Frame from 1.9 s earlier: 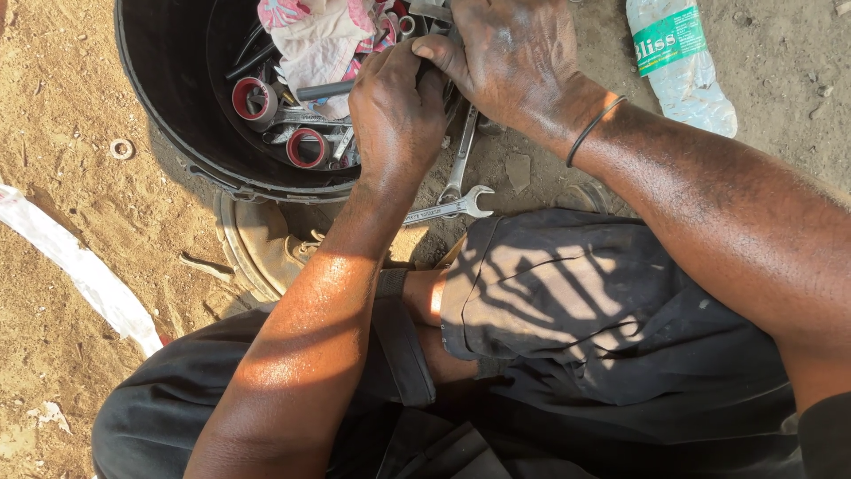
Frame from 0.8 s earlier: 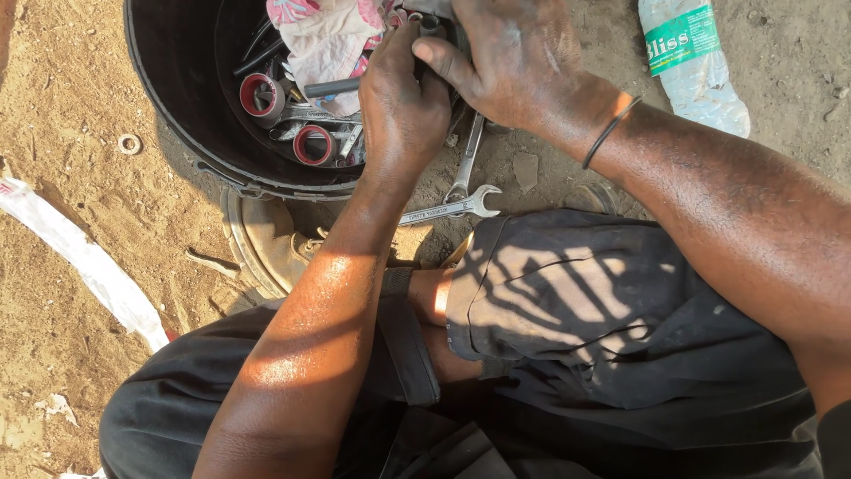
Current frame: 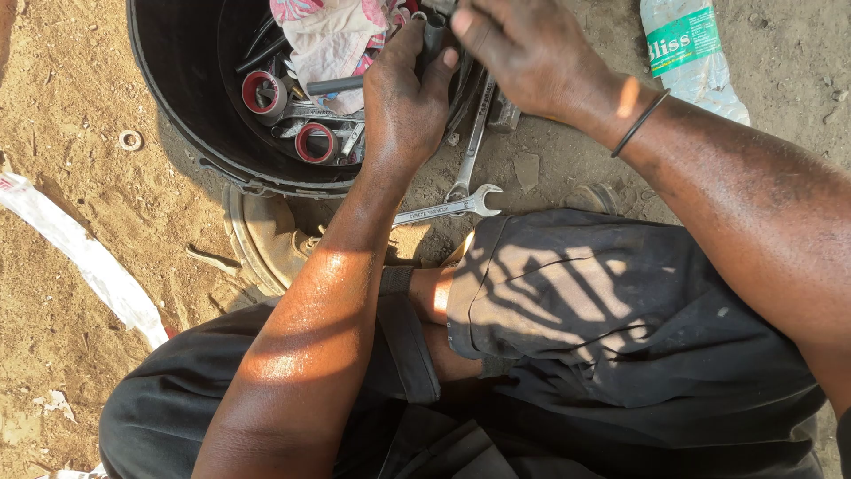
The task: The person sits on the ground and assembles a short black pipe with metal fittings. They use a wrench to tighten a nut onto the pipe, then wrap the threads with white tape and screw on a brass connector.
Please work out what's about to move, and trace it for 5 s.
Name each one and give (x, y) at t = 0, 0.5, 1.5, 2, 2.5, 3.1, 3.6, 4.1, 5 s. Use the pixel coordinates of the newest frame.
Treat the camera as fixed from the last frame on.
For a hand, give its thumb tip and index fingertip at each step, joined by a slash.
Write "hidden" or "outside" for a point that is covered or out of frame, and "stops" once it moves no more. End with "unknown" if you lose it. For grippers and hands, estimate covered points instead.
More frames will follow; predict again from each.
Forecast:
short black hose with brass fitting: (431, 43) (438, 63) hidden hidden hidden (427, 63) (424, 63) (421, 63) (418, 50)
left hand: (450, 51)/(437, 45) (450, 64)/(461, 46) (459, 71)/(468, 68) (442, 73)/(460, 60) (439, 66)/(452, 44) (428, 63)/(432, 28) (426, 58)/(430, 32) (421, 56)/(420, 27) (419, 51)/(414, 25)
right hand: (460, 31)/(471, 29) (443, 58)/(461, 10) (439, 61)/(469, 17) (433, 59)/(464, 26) (432, 56)/(459, 24) (428, 55)/(468, 39) (424, 51)/(460, 32) (420, 49)/(465, 44) (416, 55)/(459, 27)

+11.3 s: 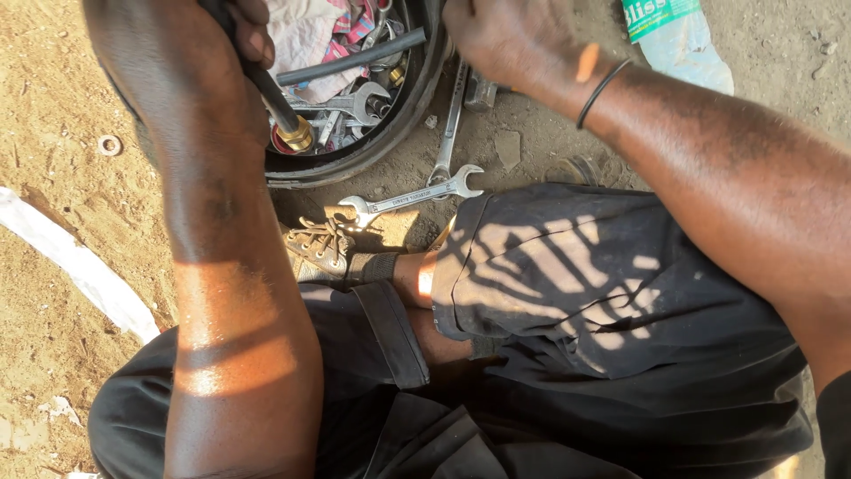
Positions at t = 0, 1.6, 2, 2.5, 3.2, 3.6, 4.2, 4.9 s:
short black hose with brass fitting: (259, 77) (298, 41) hidden hidden (319, 12) outside outside outside
thin flat metal blade: hidden (393, 80) (402, 102) (444, 10) outside (520, 311) hidden hidden
left hand: outside (323, 33)/(330, 36) (629, 284)/(589, 280) (549, 134)/(513, 158) outside/(366, 0) outside outside outside
right hand: (460, 9)/(461, 4) (430, 74)/(420, 72) (431, 72)/(422, 73) outside (500, 0)/outside (436, 205)/(434, 173) (506, 368)/(481, 356) (487, 372)/(462, 350)

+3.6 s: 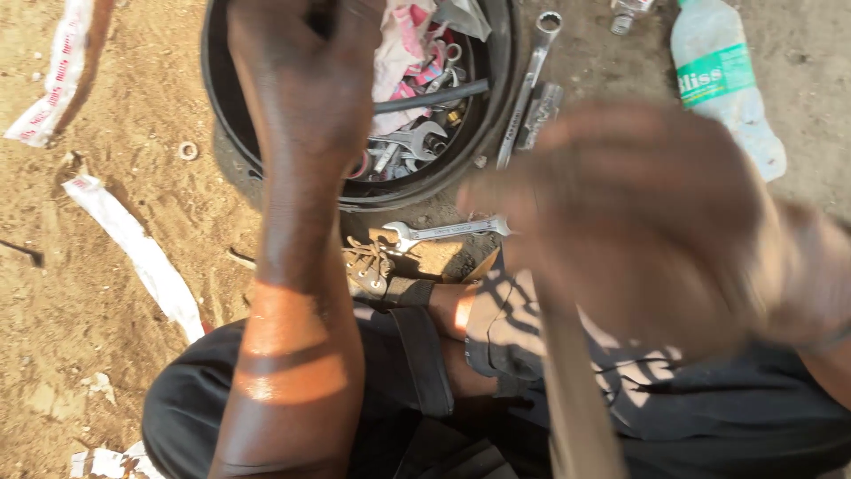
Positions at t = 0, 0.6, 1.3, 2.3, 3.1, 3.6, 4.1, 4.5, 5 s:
short black hose with brass fitting: (320, 21) (388, 47) (389, 51) (369, 50) (360, 69) (351, 62) (341, 54) (333, 47) (323, 47)
thin flat metal blade: (574, 379) hidden hidden hidden (443, 77) (509, 71) (569, 66) (506, 145) (510, 145)
left hand: outside/(373, 20) (437, 5)/(425, 38) (440, 18)/(430, 41) (406, 27)/(409, 41) (382, 62)/(382, 62) (323, 14)/(315, 42) (347, 17)/(345, 44) (361, 14)/(363, 46) (349, 20)/(357, 40)
right hand: (502, 266)/(505, 238) (546, 427)/(525, 413) (528, 429)/(510, 406) (481, 113)/(491, 105) (487, 88)/(504, 87) (453, 126)/(469, 121) (590, 25)/(590, 37) (529, 115)/(542, 127) (546, 123)/(567, 121)

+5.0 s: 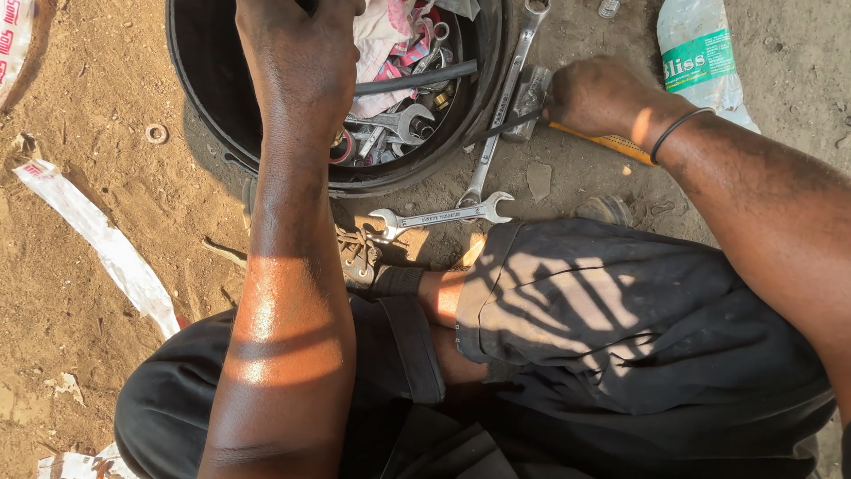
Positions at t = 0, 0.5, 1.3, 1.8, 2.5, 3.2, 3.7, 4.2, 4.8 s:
short black hose with brass fitting: (308, 7) (460, 41) (451, 22) (457, 29) (469, 8) (505, 2) (477, 35) (488, 37) (480, 41)
pink and white cloth rag: (383, 43) (377, 29) (371, 15) (262, 17) (290, 69) stops
metal fitting in printed plastic wrapper: hidden hidden hidden (363, 41) (394, 21) outside (436, 89) (410, 67) (435, 72)
dark grey hose offcut: (412, 81) (405, 64) (399, 49) hidden hidden hidden (316, 131) stops
left hand: outside/(347, 1) outside/(451, 12) (376, 67)/(350, 35) outside (388, 41)/(384, 2) (433, 31)/outside (457, 111)/(440, 83) (436, 90)/(395, 56) (450, 89)/(428, 59)
right hand: (542, 103)/(564, 101) (455, 65)/(461, 42) (442, 71)/(462, 80) (444, 72)/(457, 77) (447, 29)/(455, 49) (467, 22)/(470, 32) (447, 66)/(462, 78) (447, 59)/(463, 70) (464, 64)/(478, 83)

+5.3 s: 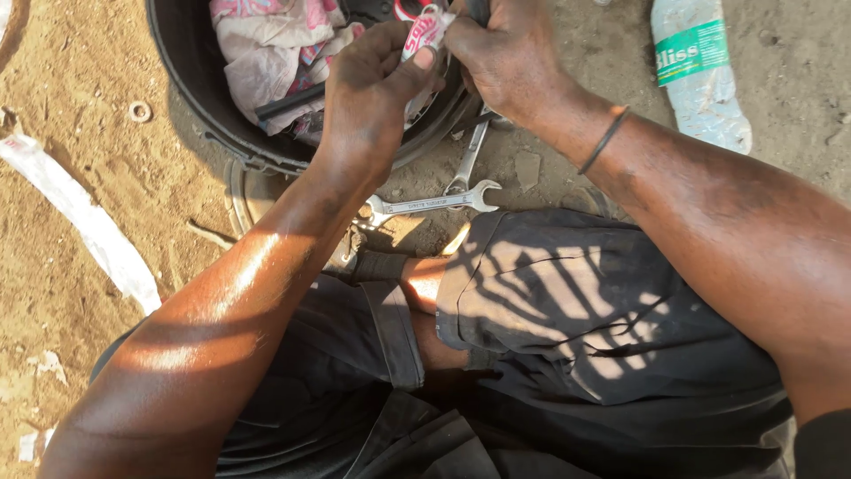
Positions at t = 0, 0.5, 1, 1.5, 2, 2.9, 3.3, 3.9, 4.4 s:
short black hose with brass fitting: (476, 16) (476, 19) (476, 22) (459, 23) (451, 27) (461, 45) (493, 73) (492, 70) (495, 64)
metal fitting in printed plastic wrapper: (424, 35) (436, 72) (404, 66) (428, 70) (414, 70) (411, 56) (428, 51) (431, 49) (432, 44)
left hand: (432, 50)/(433, 36) (419, 42)/(456, 26) (392, 40)/(414, 30) (421, 44)/(429, 45) (396, 27)/(417, 64) (407, 81)/(428, 54) (417, 71)/(417, 47) (401, 47)/(404, 53) (385, 33)/(394, 28)
right hand: (441, 20)/(458, 50) outside/(525, 14) (430, 24)/(452, 50) (435, 50)/(440, 83) (431, 56)/(440, 84) (423, 66)/(442, 57) (450, 25)/(449, 39) (458, 18)/(450, 45) (460, 11)/(456, 34)

